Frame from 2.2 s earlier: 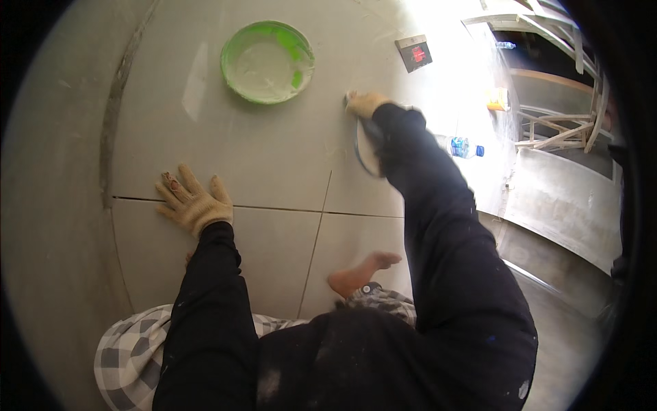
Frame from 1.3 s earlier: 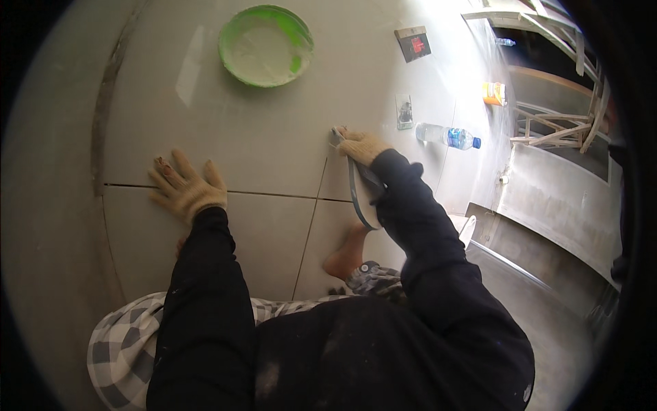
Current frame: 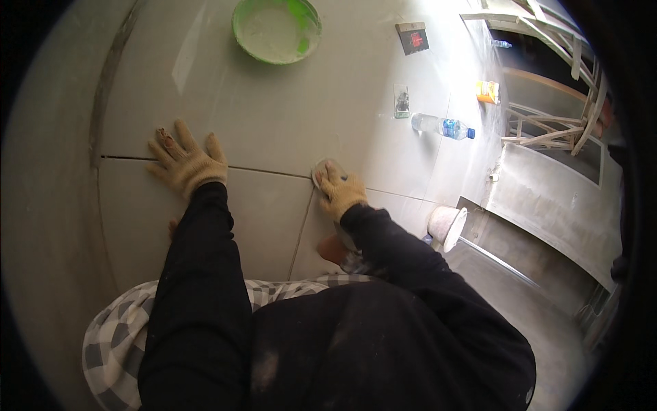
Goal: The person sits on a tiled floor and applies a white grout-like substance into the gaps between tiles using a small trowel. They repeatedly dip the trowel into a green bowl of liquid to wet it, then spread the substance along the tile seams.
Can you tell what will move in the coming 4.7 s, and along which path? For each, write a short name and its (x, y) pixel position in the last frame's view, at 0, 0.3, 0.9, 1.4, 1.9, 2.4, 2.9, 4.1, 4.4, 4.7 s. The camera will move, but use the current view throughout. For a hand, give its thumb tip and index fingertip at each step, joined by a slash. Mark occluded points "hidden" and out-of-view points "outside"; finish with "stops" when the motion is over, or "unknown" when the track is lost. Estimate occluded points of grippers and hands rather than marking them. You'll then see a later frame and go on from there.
green plastic bowl: (276, 29) (276, 29) (276, 29) (276, 29) (276, 29) (276, 29) (276, 29) (279, 92) (287, 117) (280, 118)
blue and white flip-flop: (331, 200) (357, 197) (410, 112) (382, 17) (359, 143) (385, 184) (347, 211) (398, 220) (372, 191) (321, 167)
left hand: (206, 138)/(176, 123) (205, 140)/(173, 126) (197, 150)/(165, 133) (195, 175)/(159, 157) (200, 155)/(162, 140) (201, 148)/(165, 133) (201, 146)/(167, 131) (231, 115)/(231, 108) (239, 113)/(236, 109) (232, 97)/(236, 96)
right hand: (322, 202)/(318, 175) (336, 167)/(334, 158) (388, 83)/(382, 82) outside/(369, 1) (339, 103)/(335, 94) (360, 150)/(355, 148) (334, 182)/(328, 165) (414, 198)/(379, 186) (383, 166)/(354, 160) (314, 171)/(310, 140)

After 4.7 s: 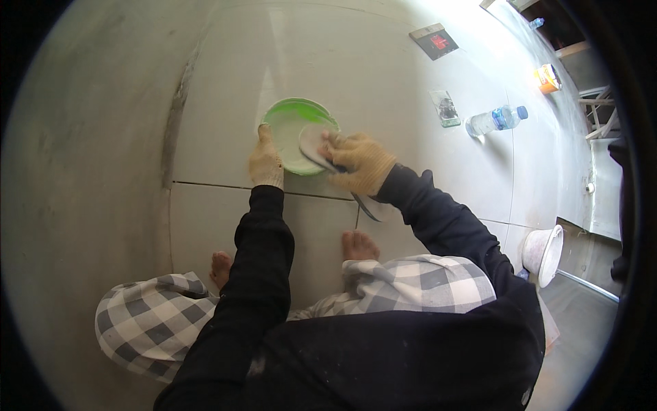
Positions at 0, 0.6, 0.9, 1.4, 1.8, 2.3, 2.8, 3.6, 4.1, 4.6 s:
green plastic bowl: (298, 135) (307, 141) (307, 145) (314, 144) (295, 156) (198, 216) (193, 212) (190, 213) stops
blue and white flip-flop: (344, 173) (428, 217) (410, 203) (419, 199) (411, 181) (269, 129) (282, 118) (238, 142) (204, 132) (215, 150)
left hand: (259, 125)/(274, 129) (255, 113)/(282, 114) (262, 115)/(280, 117) (280, 135)/(286, 131) (260, 151)/(270, 142) (183, 239)/(196, 223) (183, 237)/(197, 215) (180, 217)/(200, 198) (185, 204)/(199, 192) (189, 199)/(194, 188)
right hand: (336, 176)/(328, 149) (427, 183)/(398, 186) (404, 166)/(378, 167) (404, 186)/(398, 150) (416, 140)/(390, 143) (269, 89)/(238, 105) (279, 84)/(259, 96) (236, 155)/(223, 155) (213, 145)/(203, 154) (223, 164)/(215, 165)

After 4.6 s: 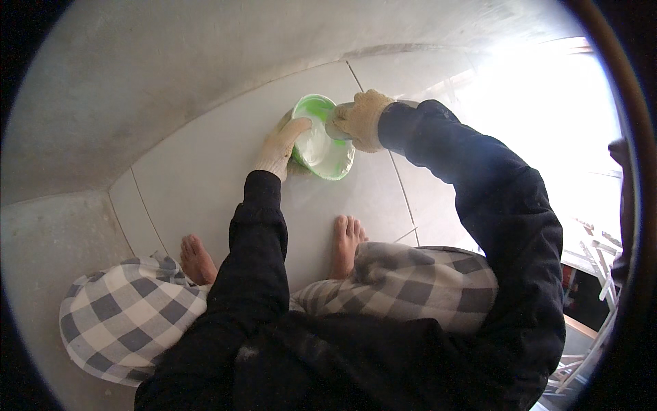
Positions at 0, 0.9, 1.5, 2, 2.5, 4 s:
green plastic bowl: (321, 138) (276, 125) (270, 151) (270, 151) (270, 151) (279, 129)
blue and white flip-flop: (368, 119) (428, 129) (377, 81) (421, 116) (407, 110) (400, 156)
left hand: (307, 120)/(306, 112) (230, 125)/(239, 129) (211, 173)/(182, 180) (213, 183)/(183, 186) (216, 181)/(184, 186) (241, 104)/(258, 109)
right hand: (359, 137)/(346, 125) (407, 105)/(392, 108) (376, 95)/(354, 77) (393, 98)/(386, 77) (380, 92)/(374, 78) (381, 161)/(359, 124)

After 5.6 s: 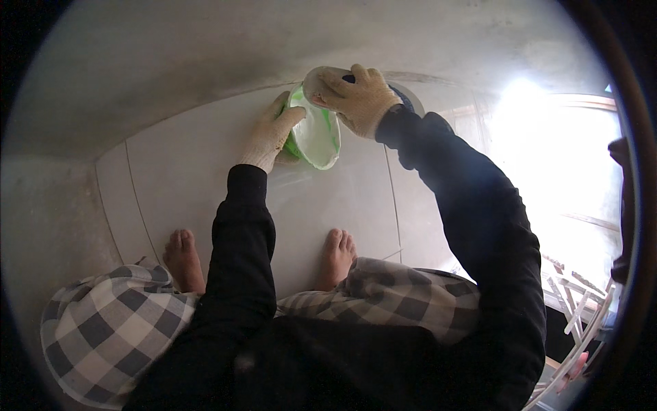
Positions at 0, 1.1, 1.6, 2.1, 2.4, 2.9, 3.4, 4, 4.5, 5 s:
green plastic bowl: (312, 129) (299, 124) (299, 136) stops
blue and white flip-flop: (359, 95) (423, 162) (392, 135) (414, 123) (392, 135) (421, 142) (409, 134) (429, 128) (416, 143) (433, 144)
left hand: (303, 110)/(298, 99) (260, 118)/(261, 119) (221, 162)/(192, 156) (221, 173)/(190, 165) (221, 172)/(190, 166) (220, 167)/(188, 160) stops
right hand: (342, 109)/(320, 98) (402, 134)/(395, 141) (374, 113)/(373, 93) (395, 100)/(392, 94) (378, 105)/(379, 99) (397, 123)/(395, 115) (397, 128)/(380, 113) (411, 112)/(399, 102) (393, 131)/(391, 122) (421, 108)/(409, 120)

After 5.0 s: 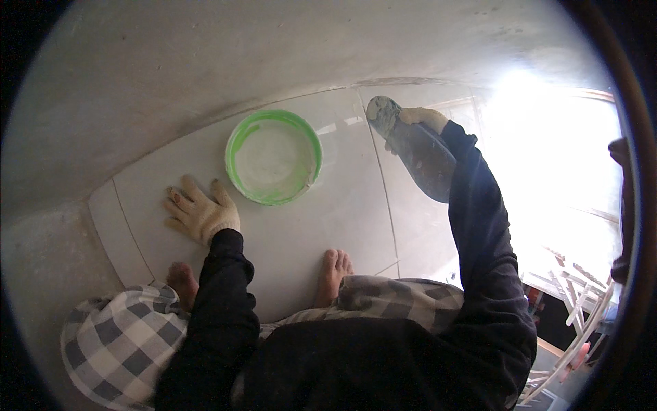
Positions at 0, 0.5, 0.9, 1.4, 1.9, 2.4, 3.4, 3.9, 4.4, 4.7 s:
green plastic bowl: (273, 157) (272, 161) (278, 162) (304, 168) (315, 165) (298, 153) (270, 164) stops
blue and white flip-flop: (415, 150) (355, 164) (407, 185) (368, 145) (378, 173) (396, 203) (397, 182) (392, 182) (412, 135) (384, 139)
left hand: (210, 184)/(182, 180) (240, 142)/(237, 151) (244, 136)/(242, 144) (284, 128)/(286, 121) (314, 124)/(307, 122) (268, 123)/(273, 119) (193, 191)/(163, 193) (194, 188)/(165, 191) (198, 189)/(167, 191) (200, 189)/(170, 191)
right hand: (400, 115)/(390, 126) (350, 181)/(327, 159) (396, 199)/(382, 189) (361, 158)/(343, 142) (347, 175)/(333, 163) (373, 172)/(357, 175) (378, 154)/(382, 132) (378, 172)/(402, 143) (400, 112)/(404, 106) (367, 114)/(366, 104)

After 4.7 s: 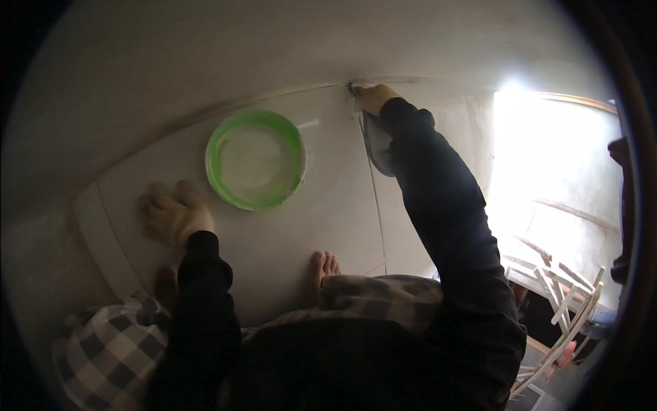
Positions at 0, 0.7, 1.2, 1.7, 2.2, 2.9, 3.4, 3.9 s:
green plastic bowl: (256, 160) (256, 160) (256, 160) (256, 160) (256, 160) (256, 160) (263, 156) (271, 161)
blue and white flip-flop: (375, 134) (408, 160) (402, 157) (403, 166) (377, 150) (409, 167) (406, 214) (393, 206)
left hand: (182, 184)/(150, 186) (179, 182)/(149, 184) (175, 185)/(143, 189) (172, 183)/(141, 186) (173, 182)/(142, 184) (175, 184)/(144, 187) (204, 146)/(206, 144) (231, 132)/(239, 133)
right hand: (358, 108)/(357, 96) (381, 141)/(377, 130) (372, 130)/(370, 117) (381, 153)/(369, 138) (359, 147)/(350, 135) (392, 155)/(394, 145) (414, 183)/(378, 181) (384, 174)/(369, 162)

